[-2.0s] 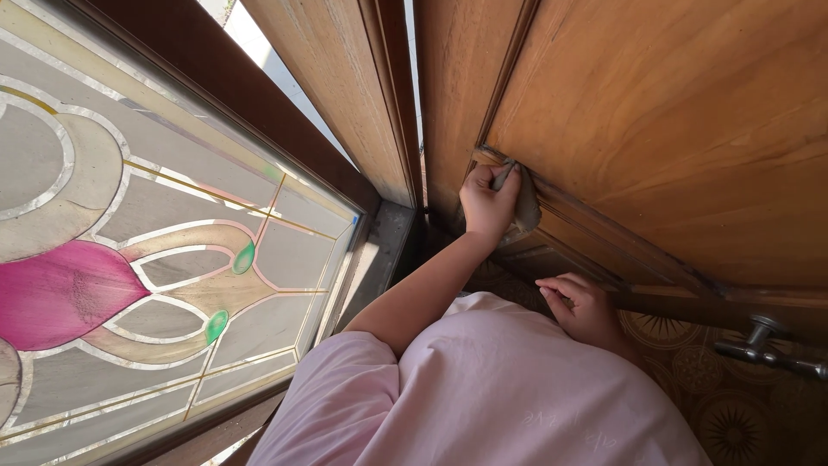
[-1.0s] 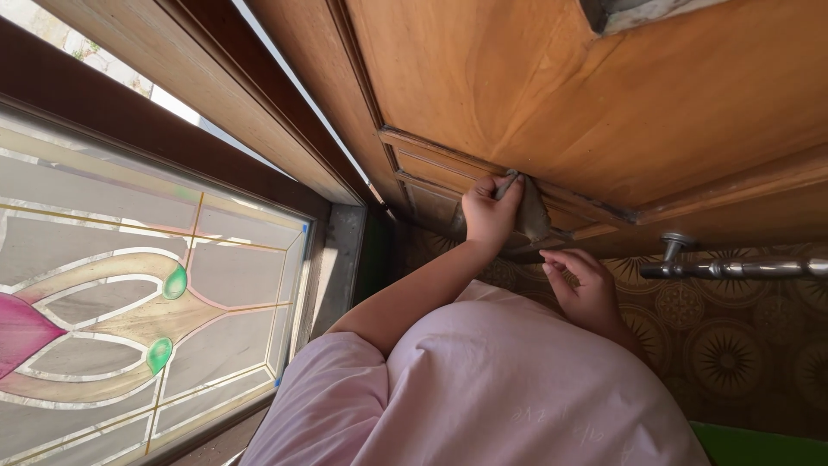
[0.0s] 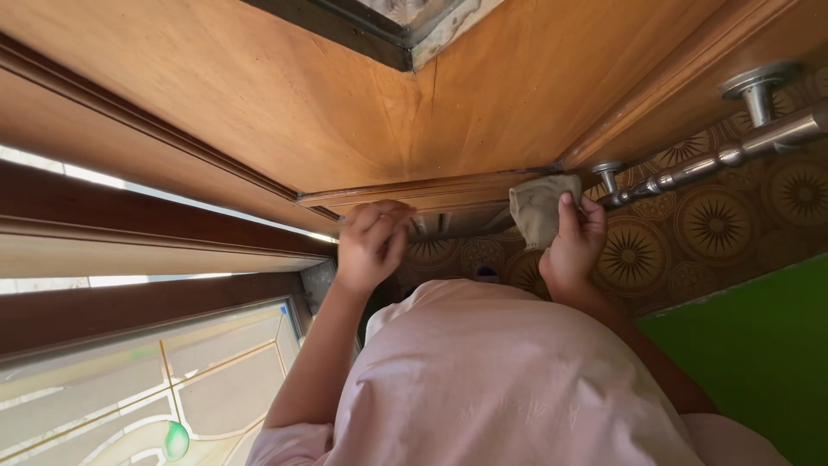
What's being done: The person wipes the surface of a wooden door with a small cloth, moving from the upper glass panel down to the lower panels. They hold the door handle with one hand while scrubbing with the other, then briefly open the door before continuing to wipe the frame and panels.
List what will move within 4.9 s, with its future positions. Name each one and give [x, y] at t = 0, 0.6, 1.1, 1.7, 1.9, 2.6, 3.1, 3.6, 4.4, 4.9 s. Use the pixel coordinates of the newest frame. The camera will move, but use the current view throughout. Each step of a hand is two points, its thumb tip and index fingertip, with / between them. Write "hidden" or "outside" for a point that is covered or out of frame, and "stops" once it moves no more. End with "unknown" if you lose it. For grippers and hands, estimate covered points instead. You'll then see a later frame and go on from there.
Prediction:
small grey-brown cloth: [541, 208] [526, 206] [576, 154] [675, 70] [618, 115] outside outside outside hidden outside
left hand: [402, 221]/[410, 215] [362, 206]/[370, 198] [403, 157]/[389, 126] [409, 154]/[389, 126] [409, 153]/[389, 125] [404, 147]/[382, 115] [401, 146]/[382, 114] [533, 107]/[600, 39] [551, 68]/outside [561, 86]/outside
right hand: [564, 198]/[571, 195] [532, 202]/[544, 200] [579, 151]/[584, 140] [699, 73]/[719, 40] [635, 108]/[646, 78] outside outside outside unknown

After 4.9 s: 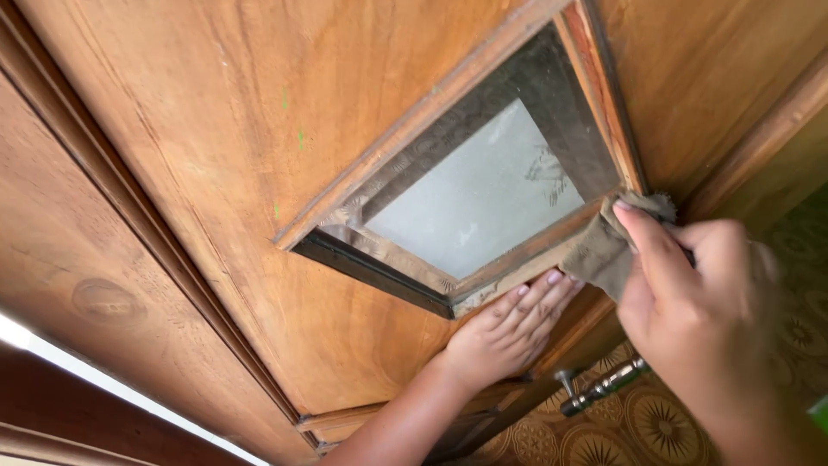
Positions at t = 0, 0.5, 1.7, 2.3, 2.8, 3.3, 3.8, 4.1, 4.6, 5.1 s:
small grey-brown cloth: [611, 242] [595, 250] [566, 235] [535, 232] [555, 230] [532, 254] [515, 252] [528, 244] [474, 267] [436, 275]
left hand: [550, 330]/[567, 283] [482, 375]/[480, 350] [398, 323]/[368, 296] [401, 320]/[365, 294] [403, 322]/[364, 295] [402, 321]/[361, 294] [399, 323]/[359, 294] [399, 320]/[362, 292] [400, 319]/[349, 291] [403, 322]/[346, 290]
right hand: [643, 250]/[627, 209] [624, 254]/[618, 220] [578, 242]/[577, 218] [545, 224]/[560, 212] [572, 232]/[573, 213] [565, 247]/[563, 222] [561, 243]/[557, 228] [511, 264]/[499, 248] [489, 253]/[473, 249] [477, 259]/[458, 251]

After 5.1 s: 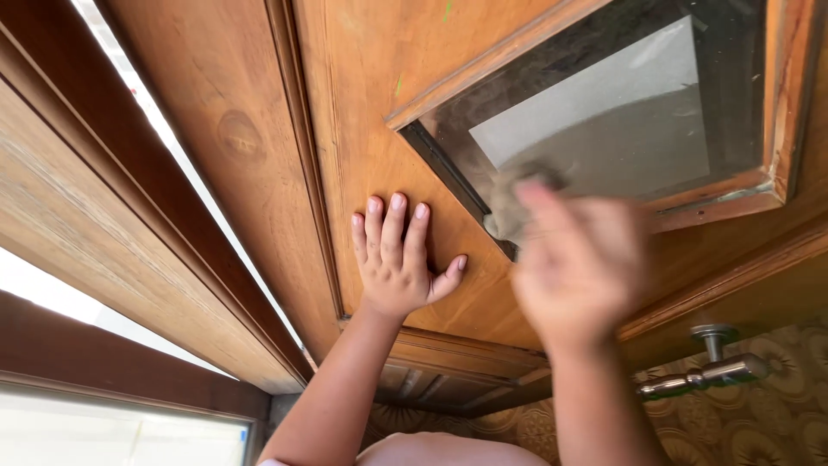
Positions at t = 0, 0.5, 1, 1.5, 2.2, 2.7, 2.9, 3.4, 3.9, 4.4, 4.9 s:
small grey-brown cloth: [515, 201] [498, 193] [465, 169] [468, 159] [686, 34] [435, 131] [479, 190] [476, 209] [414, 166] [509, 285] [526, 254]
left hand: [462, 254]/[420, 205] [462, 254]/[419, 205] [459, 260]/[415, 208] [455, 257]/[414, 207] [457, 252]/[415, 202] [452, 255]/[410, 199] [457, 253]/[411, 201] [446, 267]/[412, 220] [431, 266]/[406, 221] [433, 271]/[405, 227] [433, 279]/[409, 235]
right hand: [562, 198]/[547, 179] [533, 196]/[523, 170] [500, 209]/[486, 164] [500, 175]/[489, 135] [650, 77]/[677, 6] [437, 193]/[428, 134] [481, 223]/[475, 191] [502, 212]/[491, 187] [441, 165]/[426, 142] [550, 284]/[538, 255] [533, 280]/[529, 260]

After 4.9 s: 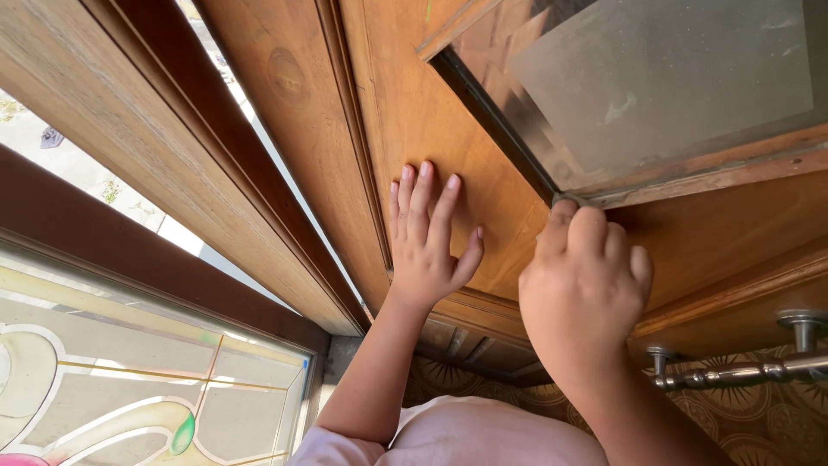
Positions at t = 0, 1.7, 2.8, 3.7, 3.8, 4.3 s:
small grey-brown cloth: [569, 203] [357, 224] [370, 258] [376, 245] [369, 240] [380, 258]
left hand: [474, 230]/[451, 182] [358, 206]/[342, 209] [366, 242]/[357, 248] [373, 234]/[365, 238] [368, 225]/[357, 237] [381, 250]/[374, 259]
right hand: [574, 231]/[572, 210] [631, 280]/[690, 260] [572, 236]/[649, 206] [571, 238]/[652, 207] [573, 238]/[652, 208] [580, 240]/[665, 211]

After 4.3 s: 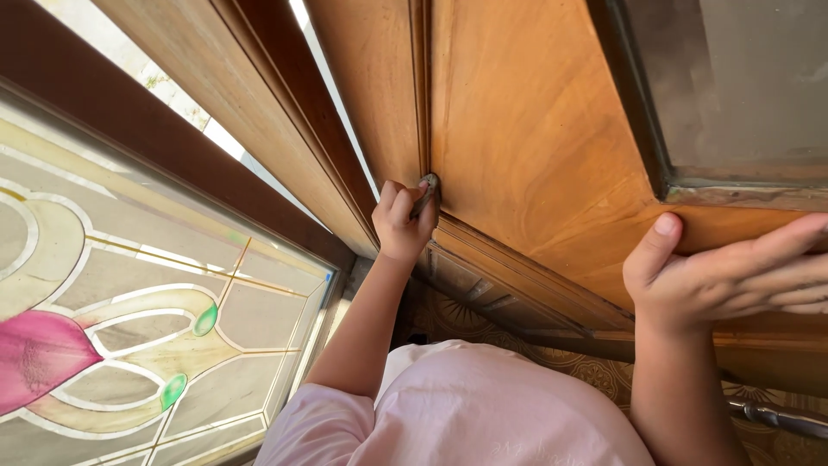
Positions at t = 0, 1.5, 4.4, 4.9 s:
small grey-brown cloth: [426, 197] [415, 166] [431, 236] [413, 206]
left hand: [428, 188]/[418, 196] [416, 151]/[403, 138] [431, 220]/[422, 231] [423, 196]/[413, 195]
right hand: [675, 232]/[818, 225] [671, 229]/[796, 224] unknown

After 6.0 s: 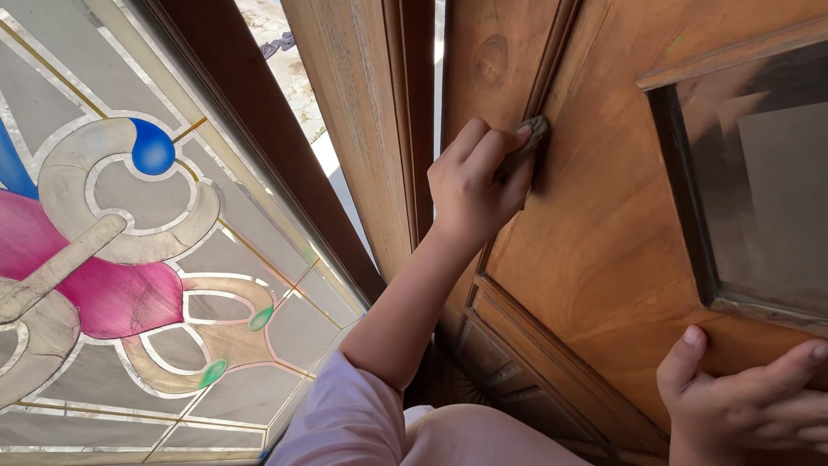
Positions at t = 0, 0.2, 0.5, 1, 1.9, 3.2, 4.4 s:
small grey-brown cloth: [527, 149] [500, 223] [488, 219] [584, 64] [587, 45] hidden [656, 244]
left hand: [526, 144]/[516, 146] [503, 218]/[495, 221] [495, 202]/[484, 206] [583, 37]/[573, 32] [595, 6]/[578, 7] unknown

